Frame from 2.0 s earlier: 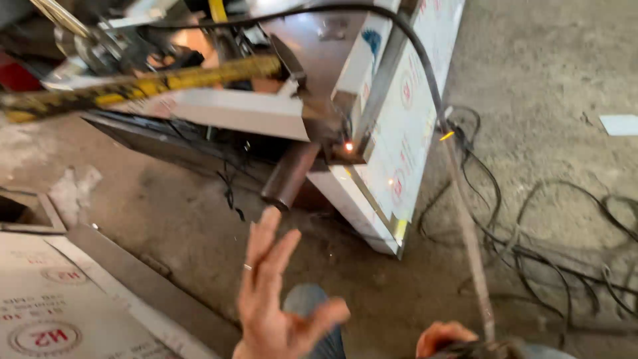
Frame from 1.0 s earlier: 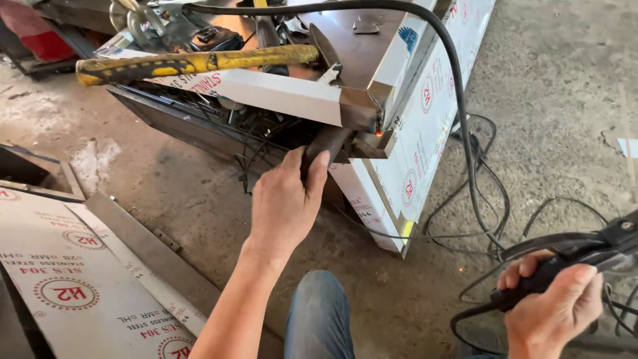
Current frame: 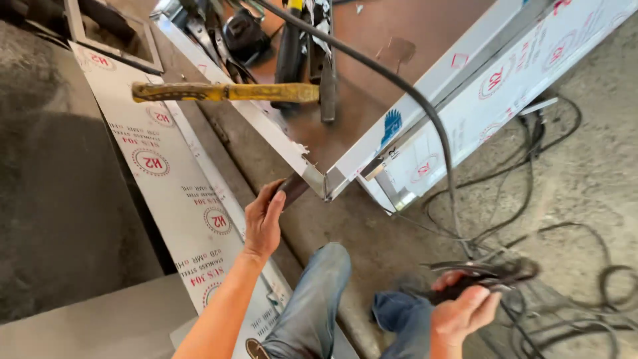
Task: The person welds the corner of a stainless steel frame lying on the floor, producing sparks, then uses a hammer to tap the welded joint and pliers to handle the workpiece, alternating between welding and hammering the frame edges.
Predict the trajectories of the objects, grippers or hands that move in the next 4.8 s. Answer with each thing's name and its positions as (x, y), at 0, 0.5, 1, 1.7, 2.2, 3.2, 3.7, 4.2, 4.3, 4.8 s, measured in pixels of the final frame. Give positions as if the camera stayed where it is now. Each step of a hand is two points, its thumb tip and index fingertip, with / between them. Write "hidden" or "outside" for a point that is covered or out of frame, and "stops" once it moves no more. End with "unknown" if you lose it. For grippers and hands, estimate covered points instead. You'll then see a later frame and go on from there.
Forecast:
hammer with worn yellow handle: (239, 93) (239, 93) (239, 93) (218, 77) (371, 205) (296, 306) (307, 278) (288, 273) (267, 279) (228, 204)
black welding electrode holder: (483, 278) outside (475, 9) (488, 10) (488, 10) hidden hidden hidden hidden hidden
left hand: (280, 194)/(284, 184) (282, 195)/(285, 188) (192, 122)/(188, 123) (177, 78)/(159, 73) (215, 104)/(233, 81) (304, 173)/(299, 156) (314, 163)/(298, 157) (315, 160)/(299, 157) stops
right hand: (490, 289)/(472, 276) (533, 78)/(554, 72) (479, 70)/(490, 65) (458, 142)/(463, 136) (331, 148)/(356, 149) (302, 281)/(302, 291) (302, 260)/(322, 268) (283, 251)/(291, 266) (282, 255)/(282, 269) (280, 215)/(272, 204)

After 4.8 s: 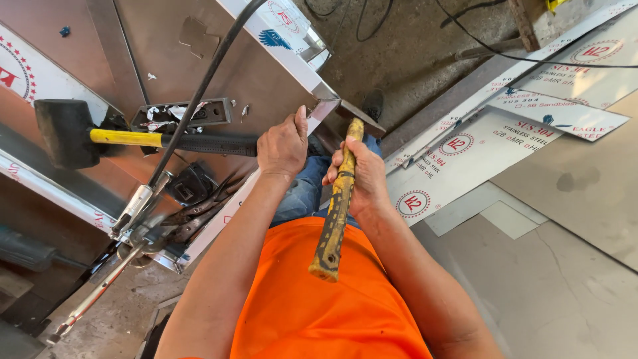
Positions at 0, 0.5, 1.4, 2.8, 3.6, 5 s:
hammer with worn yellow handle: (343, 184) (339, 184) (404, 146) (450, 145) (463, 50) (320, 35)
black rubber mallet with yellow and black handle: (138, 139) (138, 139) (138, 139) (138, 139) (138, 139) (168, 166)
left hand: (304, 112)/(300, 126) (301, 110)/(299, 125) (297, 107)/(295, 127) (291, 100)/(296, 123) (273, 95)/(289, 117) (236, 134)/(223, 148)
right hand: (353, 138)/(343, 146) (351, 134)/(343, 142) (384, 117)/(385, 114) (422, 129)/(437, 140) (429, 59)/(446, 51) (282, 98)/(265, 77)

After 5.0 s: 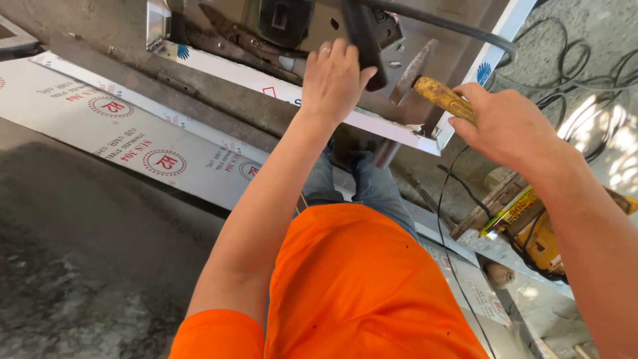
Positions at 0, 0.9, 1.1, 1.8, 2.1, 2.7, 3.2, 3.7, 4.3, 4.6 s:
hammer with worn yellow handle: (488, 122) (495, 105) (494, 102) (484, 103) (483, 90) (470, 80) stops
black rubber mallet with yellow and black handle: (359, 25) outside stops
left hand: (374, 71)/(350, 58) (285, 84)/(317, 90) (284, 86)/(314, 89) (288, 83)/(308, 84) (260, 83)/(302, 95) (254, 85)/(289, 88) (246, 85)/(289, 90) (272, 126)/(331, 107) (223, 107)/(292, 90) (137, 86)/(195, 47)
right hand: (451, 122)/(459, 94) (430, 98)/(429, 67) (428, 94)/(428, 67) (415, 104)/(412, 78) (431, 83)/(432, 51) (409, 114)/(413, 97) (410, 201)/(409, 189) (452, 214)/(453, 201) (452, 213)/(456, 204) (408, 202)/(413, 194)

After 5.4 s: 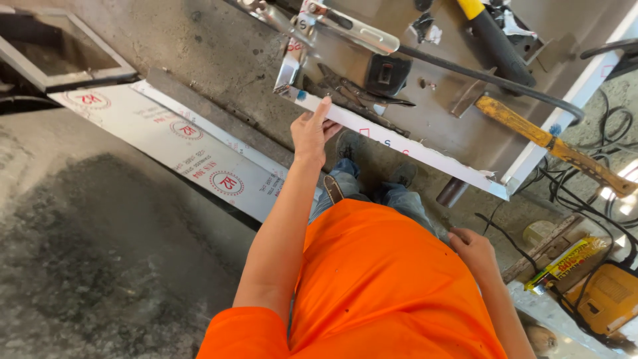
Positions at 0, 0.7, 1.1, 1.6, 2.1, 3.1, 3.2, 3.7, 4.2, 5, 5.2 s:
hammer with worn yellow handle: (543, 140) (543, 140) (543, 140) (543, 140) (542, 145) (500, 187) (496, 209) (485, 251) (478, 244) (599, 193) (593, 198)
left hand: (325, 101)/(329, 107) (476, 188)/(466, 167) (491, 194)/(468, 173) (522, 191)/(498, 183) (497, 165)/(464, 170) (473, 149)/(452, 148) (468, 148)/(445, 153) (475, 144)/(451, 152) (478, 142)/(453, 149) (463, 138)/(458, 139) (461, 128)/(447, 144)
right hand: (451, 237)/(453, 232) (487, 235)/(482, 233) (467, 239)/(463, 236) (489, 239)/(485, 235) (553, 152)/(571, 137) (518, 181)/(524, 183) (519, 201)/(514, 194) (501, 252)/(508, 246) (489, 234)/(498, 239) (560, 194)/(558, 189) (555, 200)/(555, 200)

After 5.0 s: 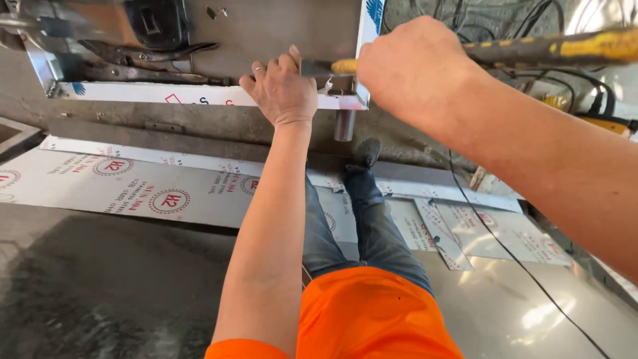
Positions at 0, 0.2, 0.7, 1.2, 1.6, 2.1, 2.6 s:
hammer with worn yellow handle: (459, 56) (454, 65) (395, 114) (362, 164) (405, 140) (414, 127) (420, 131)
left hand: (292, 60)/(292, 63) (289, 49)/(291, 73) (297, 44)/(296, 71) (302, 45)/(296, 70) (302, 45)/(298, 72) stops
right hand: (396, 81)/(395, 76) (394, 90)/(397, 90) (382, 121)/(387, 99) (360, 160)/(369, 149) (392, 139)/(412, 141) (394, 128)/(417, 131) (398, 128)/(417, 130)

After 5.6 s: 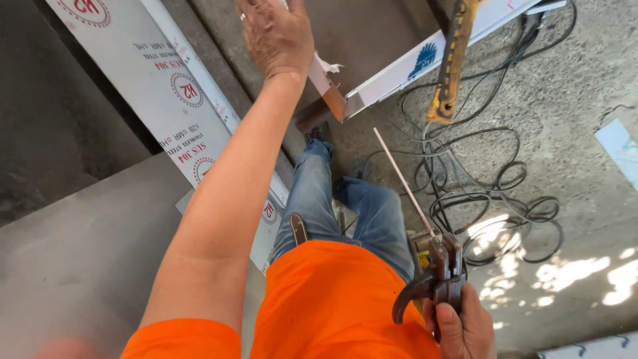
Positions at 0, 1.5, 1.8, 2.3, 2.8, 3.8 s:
hammer with worn yellow handle: (459, 35) (459, 35) (459, 35) outside outside outside
black welding electrode holder: (446, 279) outside outside outside stops
left hand: outside outside/(296, 17) (296, 8)/(292, 27) (296, 12)/(295, 29) outside/(292, 12) (295, 10)/(298, 23)
right hand: (445, 305)/(439, 292) outside outside outside outside (381, 9)/outside

